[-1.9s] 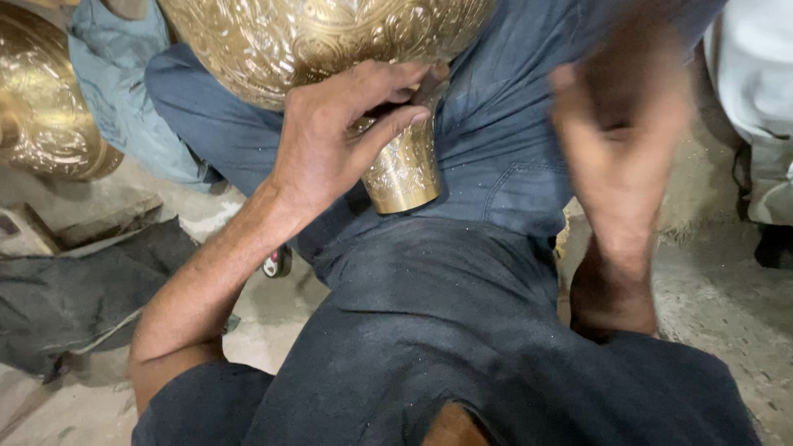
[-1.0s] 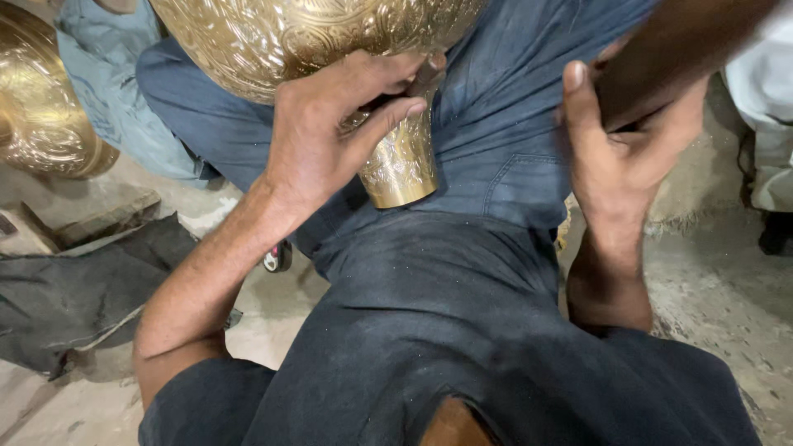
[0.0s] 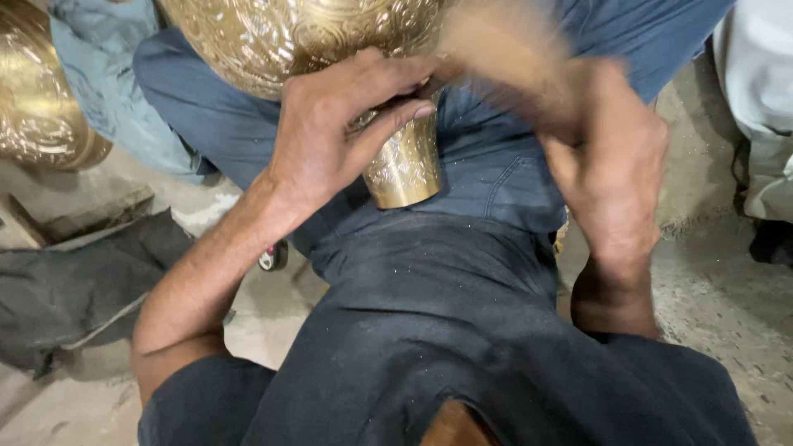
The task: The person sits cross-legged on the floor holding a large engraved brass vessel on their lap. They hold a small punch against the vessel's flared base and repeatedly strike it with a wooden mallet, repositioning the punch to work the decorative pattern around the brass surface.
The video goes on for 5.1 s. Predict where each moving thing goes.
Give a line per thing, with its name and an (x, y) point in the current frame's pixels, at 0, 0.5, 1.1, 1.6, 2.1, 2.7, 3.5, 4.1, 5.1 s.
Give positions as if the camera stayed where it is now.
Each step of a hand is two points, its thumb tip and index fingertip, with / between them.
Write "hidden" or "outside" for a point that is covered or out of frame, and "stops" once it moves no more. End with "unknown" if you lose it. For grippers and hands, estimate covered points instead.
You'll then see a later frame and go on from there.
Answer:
small metal punch: (431, 82) (429, 90) (336, 101) (364, 98) (373, 110) (374, 98) (374, 102) (379, 95) (365, 104)
wooden block mallet: (520, 68) (517, 75) (449, 58) (455, 63) (460, 72) (630, 39) (469, 63) (518, 45) (488, 55)
left hand: (424, 114)/(429, 63) (420, 126)/(422, 80) (348, 123)/(326, 90) (368, 122)/(348, 81) (376, 133)/(364, 102) (378, 126)/(365, 85) (379, 125)/(361, 81) (378, 124)/(367, 80) (365, 121)/(356, 83)
right hand: (541, 106)/(573, 77) (536, 118)/(561, 96) (471, 95)/(490, 50) (506, 101)/(502, 40) (518, 90)/(513, 50) (529, 80)/(553, 42) (536, 99)/(553, 35) (544, 92)/(562, 59) (507, 69)/(538, 50)

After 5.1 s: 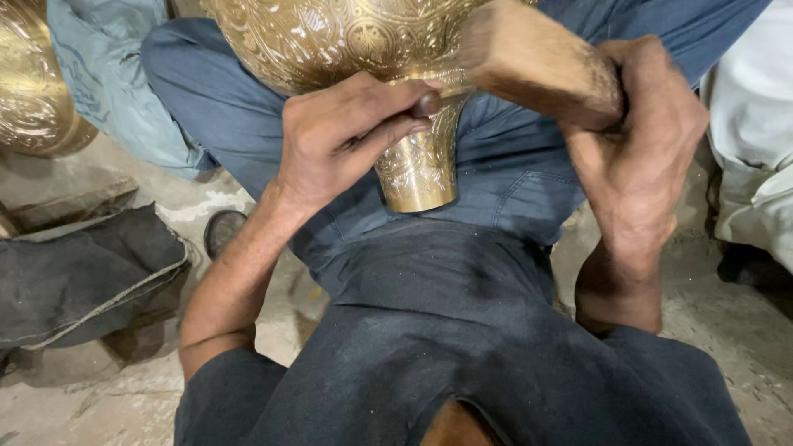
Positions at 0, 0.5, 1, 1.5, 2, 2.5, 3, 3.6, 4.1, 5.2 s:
small metal punch: (424, 105) (429, 95) (362, 80) (421, 99) (425, 107) (430, 97) (426, 108) (424, 98) (423, 108) (421, 98)
wooden block mallet: (545, 68) (555, 72) (596, 69) (546, 79) (586, 83) (558, 92) (565, 93) (642, 74) (599, 61) (628, 52)
left hand: (419, 122)/(420, 84) (423, 123)/(420, 77) (386, 100)/(378, 70) (416, 126)/(412, 83) (417, 130)/(419, 90) (418, 128)/(415, 80) (416, 128)/(420, 92) (411, 127)/(411, 79) (414, 130)/(416, 91) (412, 124)/(404, 85)
right hand: (561, 84)/(598, 68) (576, 98)/(610, 73) (563, 101)/(612, 78) (545, 107)/(587, 87) (557, 113)/(604, 76) (574, 104)/(602, 89) (564, 101)/(603, 77) (576, 105)/(592, 81) (566, 113)/(605, 80) (573, 102)/(603, 61)

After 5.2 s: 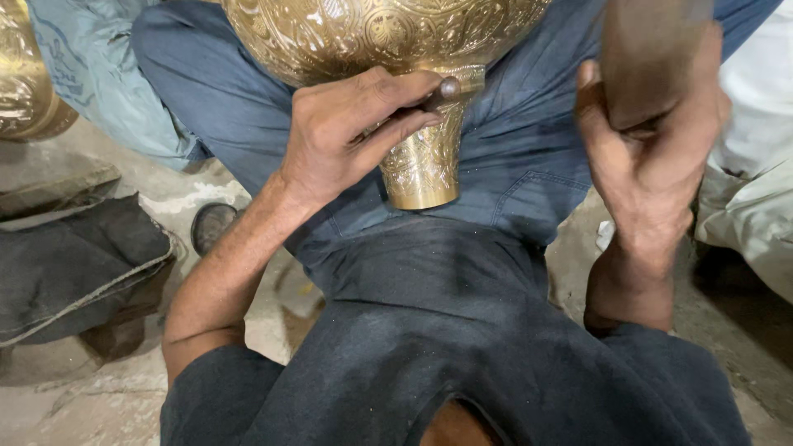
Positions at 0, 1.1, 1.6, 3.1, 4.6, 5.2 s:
small metal punch: (442, 93) (424, 107) (426, 108) (421, 114) (414, 103) (426, 132)
wooden block mallet: (653, 56) (530, 90) (533, 95) (529, 99) (562, 34) (591, 74)
left hand: (430, 120)/(427, 79) (428, 120)/(429, 85) (425, 120)/(426, 85) (423, 124)/(431, 86) (435, 109)/(435, 96) (430, 122)/(422, 109)
right hand: (592, 104)/(628, 64) (598, 106)/(611, 67) (590, 105)/(610, 67) (585, 85)/(597, 74) (599, 85)/(634, 44) (674, 58)/(689, 43)

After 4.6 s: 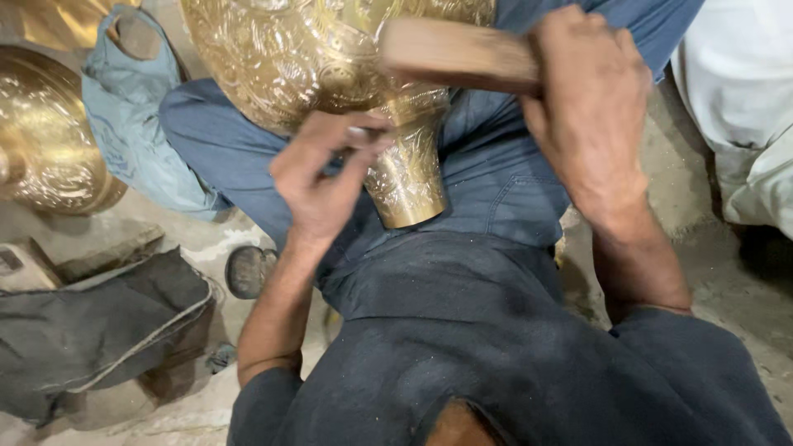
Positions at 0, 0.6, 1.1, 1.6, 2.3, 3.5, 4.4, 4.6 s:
small metal punch: (359, 135) (384, 157) hidden hidden (393, 146) (370, 144) (374, 147) hidden
wooden block mallet: (477, 57) (501, 86) (496, 137) (481, 84) (510, 92) (482, 94) (515, 69) (466, 100)
left hand: (381, 137)/(374, 127) (388, 147)/(373, 138) (384, 155)/(378, 136) (389, 146)/(372, 136) (390, 146)/(382, 130) (377, 149)/(367, 130) (380, 151)/(361, 130) (364, 154)/(355, 142)
right hand: (524, 92)/(535, 54) (568, 60)/(569, 47) (528, 55)/(550, 44) (544, 49)/(548, 38) (532, 63)/(547, 33) (532, 66)/(542, 51) (497, 31)/outside (501, 60)/(512, 46)

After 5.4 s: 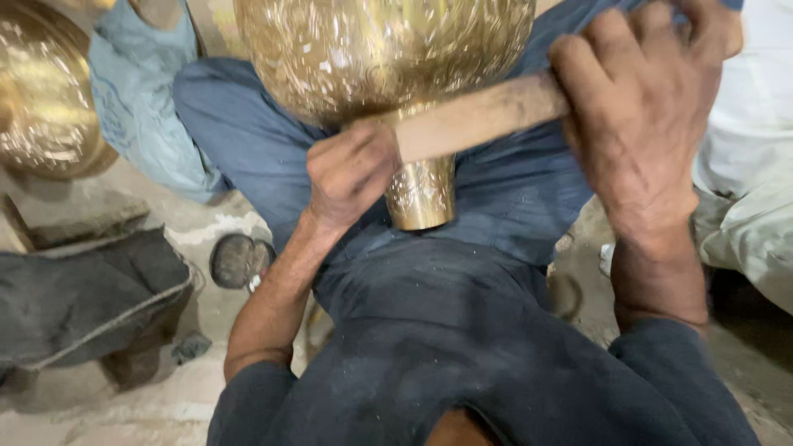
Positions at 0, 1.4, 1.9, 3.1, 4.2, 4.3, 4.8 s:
large engraved brass vessel: (389, 57) (389, 57) (389, 57) (389, 57) (365, 65) (363, 69) (363, 86)
small metal punch: hidden (417, 156) (417, 160) (333, 142) (176, 65) (178, 72) (236, 139)
wooden block mallet: (508, 111) (513, 137) (551, 148) (538, 118) (503, 152) stops
left hand: (403, 151)/(400, 135) (409, 153)/(410, 131) (414, 154)/(421, 130) (342, 147)/(330, 138) (208, 80)/(198, 56) (205, 81)/(199, 56) (254, 140)/(242, 120)
right hand: (561, 77)/(573, 63) (557, 94)/(569, 77) (547, 99)/(566, 80) (516, 166)/(560, 130) (405, 198)/(401, 170) (397, 205)/(392, 173) (422, 217)/(454, 154)

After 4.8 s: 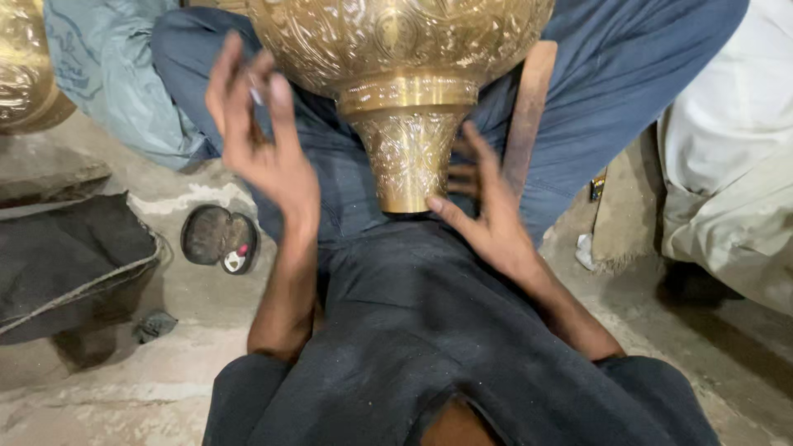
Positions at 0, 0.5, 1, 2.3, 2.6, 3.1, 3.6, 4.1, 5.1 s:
small metal punch: (256, 89) (370, 138) (409, 144) (419, 144) (419, 144) (419, 140) (418, 129) (416, 124) (422, 118)
wooden block mallet: (527, 130) (536, 137) (534, 82) (500, 76) (495, 80) (493, 71) (497, 55) (500, 42) (540, 39)
left hand: (277, 92)/(264, 68) (397, 153)/(381, 141) (427, 155)/(405, 130) (434, 147)/(412, 133) (434, 145)/(412, 130) (434, 148)/(409, 132) (434, 147)/(413, 127) (431, 148)/(408, 122) (434, 144)/(416, 115)
right hand: (442, 191)/(476, 129) (523, 164)/(556, 128) (523, 132)/(566, 75) (577, 70)/(587, 49) (585, 74)/(583, 49) (572, 74)/(581, 48) (561, 71)/(567, 32) (558, 80)/(556, 23) (554, 73)/(564, 31)

